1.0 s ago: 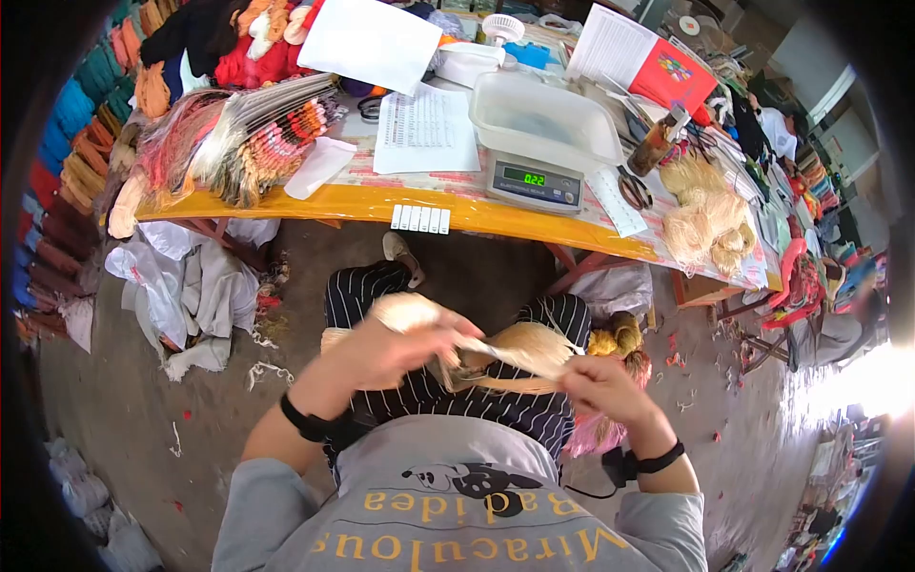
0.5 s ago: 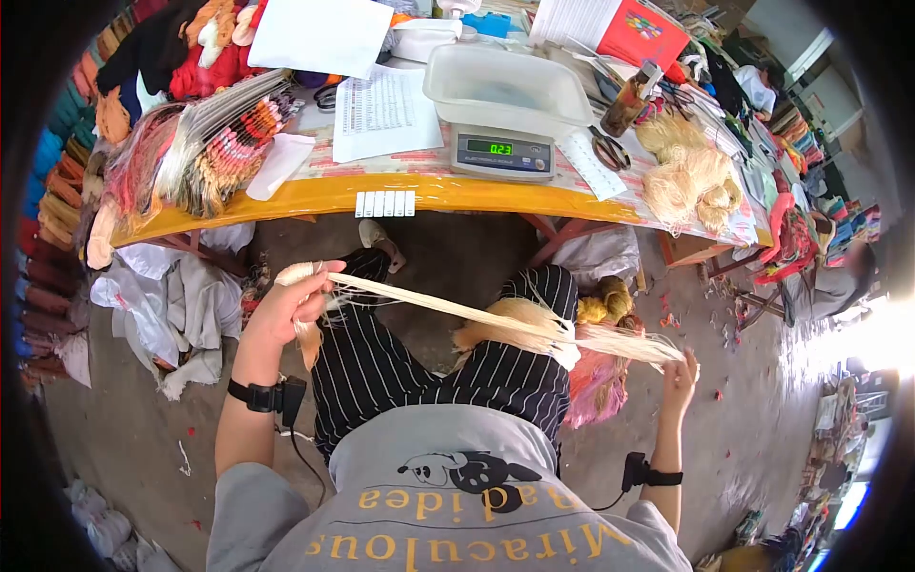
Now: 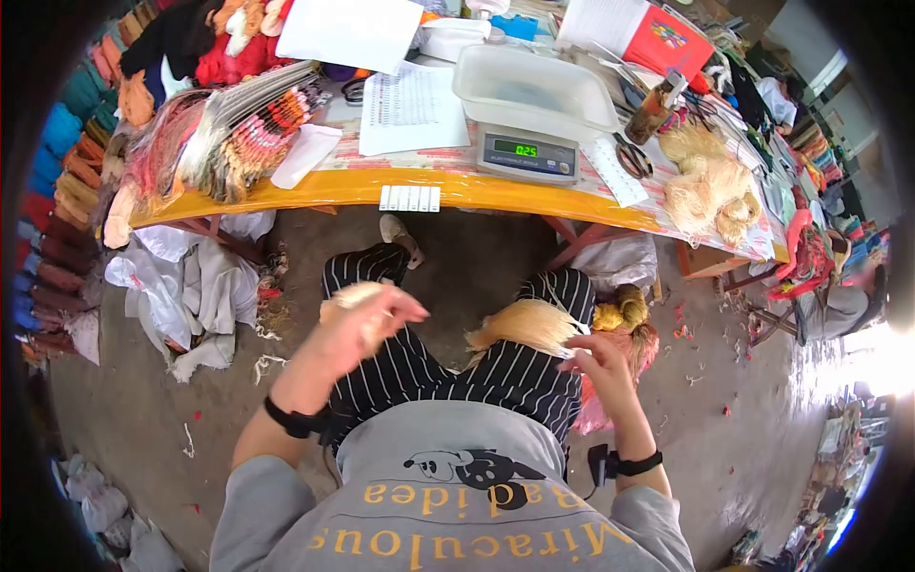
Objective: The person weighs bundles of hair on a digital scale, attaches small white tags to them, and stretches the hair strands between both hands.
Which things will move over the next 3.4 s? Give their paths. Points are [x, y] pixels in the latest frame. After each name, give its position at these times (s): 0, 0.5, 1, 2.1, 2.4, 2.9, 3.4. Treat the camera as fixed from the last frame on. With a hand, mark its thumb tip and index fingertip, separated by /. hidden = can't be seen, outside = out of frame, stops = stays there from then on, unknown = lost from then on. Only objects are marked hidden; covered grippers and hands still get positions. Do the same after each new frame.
large peach-blonde hair bundle: [355, 309] [378, 325] [362, 347] [269, 353] [270, 342] [251, 354] [303, 310]
long cream hair bundle: hidden hidden [458, 347] [540, 111] [592, 50] [498, 85] [478, 80]
left hand: [387, 283]/[415, 303] [440, 305]/[475, 305] [350, 308]/[360, 343] [234, 301]/[254, 295] [235, 311]/[258, 308] [241, 316]/[267, 311] [336, 282]/[363, 280]
right hand: [580, 353]/[572, 344] [471, 343]/[464, 342] [550, 339]/[545, 352] unknown

